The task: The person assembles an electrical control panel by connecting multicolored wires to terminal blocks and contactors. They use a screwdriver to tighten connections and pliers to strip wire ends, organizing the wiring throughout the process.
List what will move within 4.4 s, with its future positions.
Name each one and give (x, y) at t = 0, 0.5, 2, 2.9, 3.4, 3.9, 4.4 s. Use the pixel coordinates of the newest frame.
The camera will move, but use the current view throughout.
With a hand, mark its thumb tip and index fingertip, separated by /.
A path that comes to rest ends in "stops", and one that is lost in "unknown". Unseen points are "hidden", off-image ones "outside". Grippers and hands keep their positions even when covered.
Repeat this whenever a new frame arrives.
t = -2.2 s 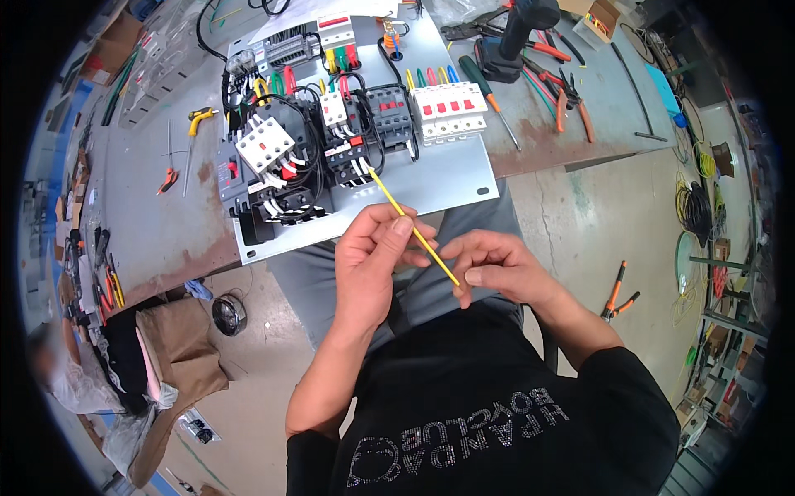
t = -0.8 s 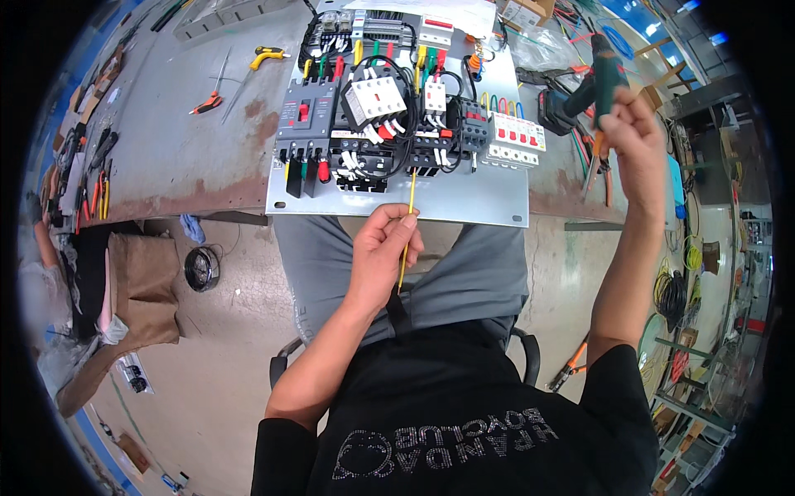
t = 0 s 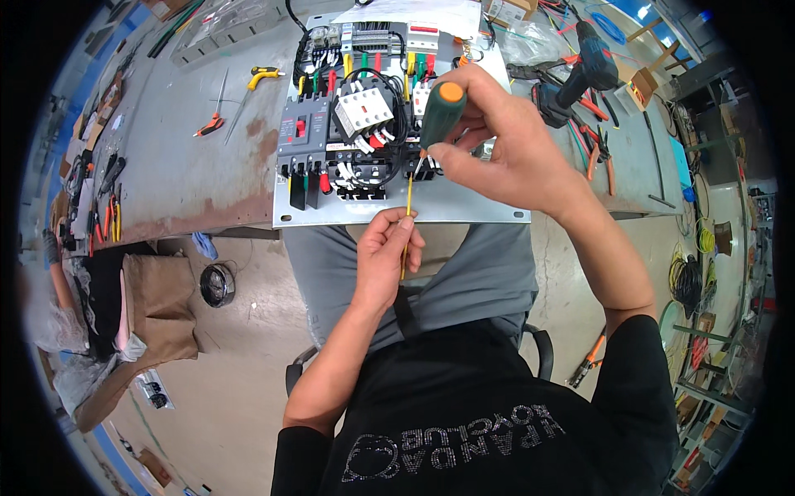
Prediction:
green-handled screwdriver: (436, 126) (428, 124) (420, 129) (415, 127) (414, 161) (410, 175) (417, 153)
left hand: (407, 219)/(415, 215) (406, 219)/(414, 215) (406, 219)/(415, 215) (409, 216)/(419, 213) (410, 216)/(418, 212) (413, 209)/(420, 207) (414, 199)/(419, 199)
right hand: (440, 150)/(437, 98) (440, 143)/(425, 86) (410, 152)/(413, 127) (409, 160)/(404, 121) (403, 179)/(379, 122) (398, 178)/(385, 119) (405, 153)/(388, 96)

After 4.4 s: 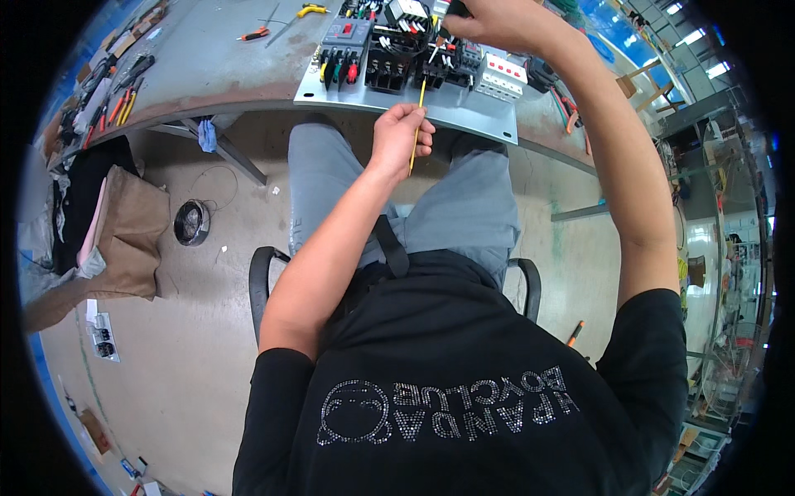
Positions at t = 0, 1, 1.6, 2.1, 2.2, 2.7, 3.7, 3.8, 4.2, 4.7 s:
short yellow wire: (417, 125) (424, 118) (426, 117) (423, 114) (424, 114) (424, 113) (423, 105) stops
left hand: (422, 107)/(426, 111) (428, 97)/(432, 100) (428, 97)/(432, 101) (427, 96)/(430, 100) (427, 96)/(430, 100) (428, 93)/(432, 96) (428, 86)/(431, 91) stops
right hand: (441, 21)/outside (437, 15)/outside (433, 10)/outside (427, 15)/outside (424, 13)/outside (432, 23)/outside (428, 18)/outside (423, 18)/outside (422, 15)/(451, 0) (424, 12)/outside

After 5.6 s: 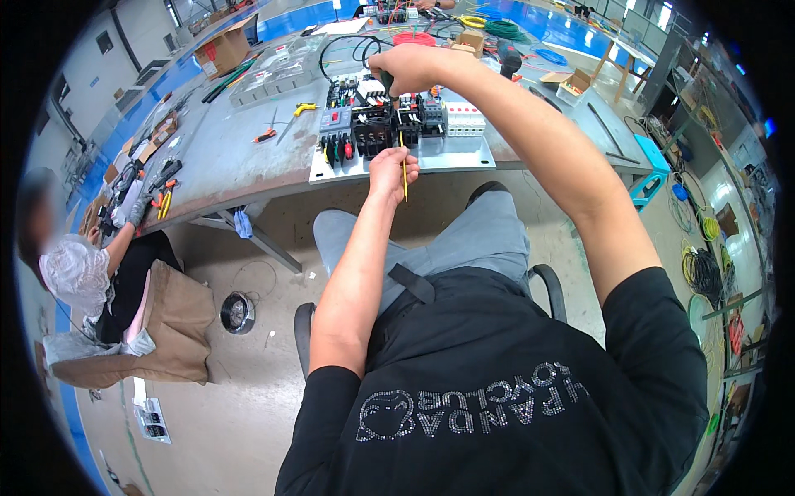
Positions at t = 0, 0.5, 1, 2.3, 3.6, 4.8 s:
green-handled screwdriver: (390, 88) (393, 93) (395, 94) (401, 99) (408, 109) (408, 109)
left hand: (403, 147)/(406, 150) (398, 149)/(401, 152) (398, 149)/(401, 152) (402, 147)/(404, 150) (408, 149)/(423, 148) (420, 145)/(425, 146)
right hand: (377, 93)/(388, 75) (375, 88)/(388, 71) (385, 92)/(393, 75) (389, 98)/(404, 80) (431, 111)/(419, 110) (412, 112)/(411, 107)

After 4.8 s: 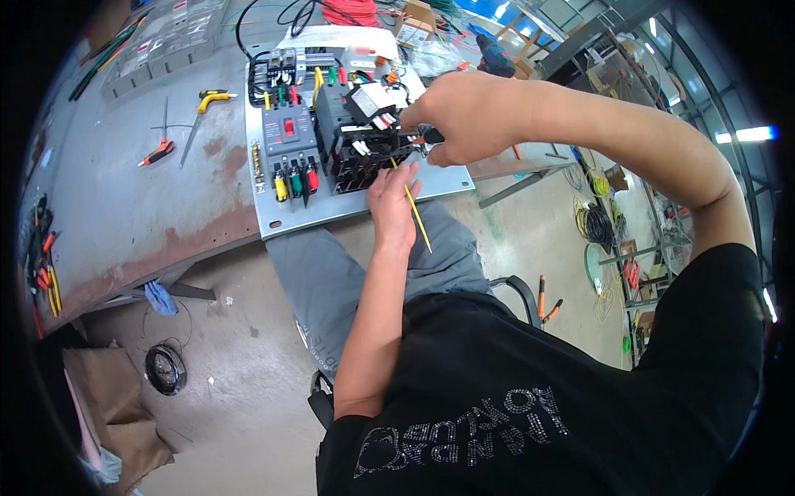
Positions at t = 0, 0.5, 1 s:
right hand: (440, 147)/(425, 131) (438, 139)/(436, 139) (450, 144)/(439, 142)

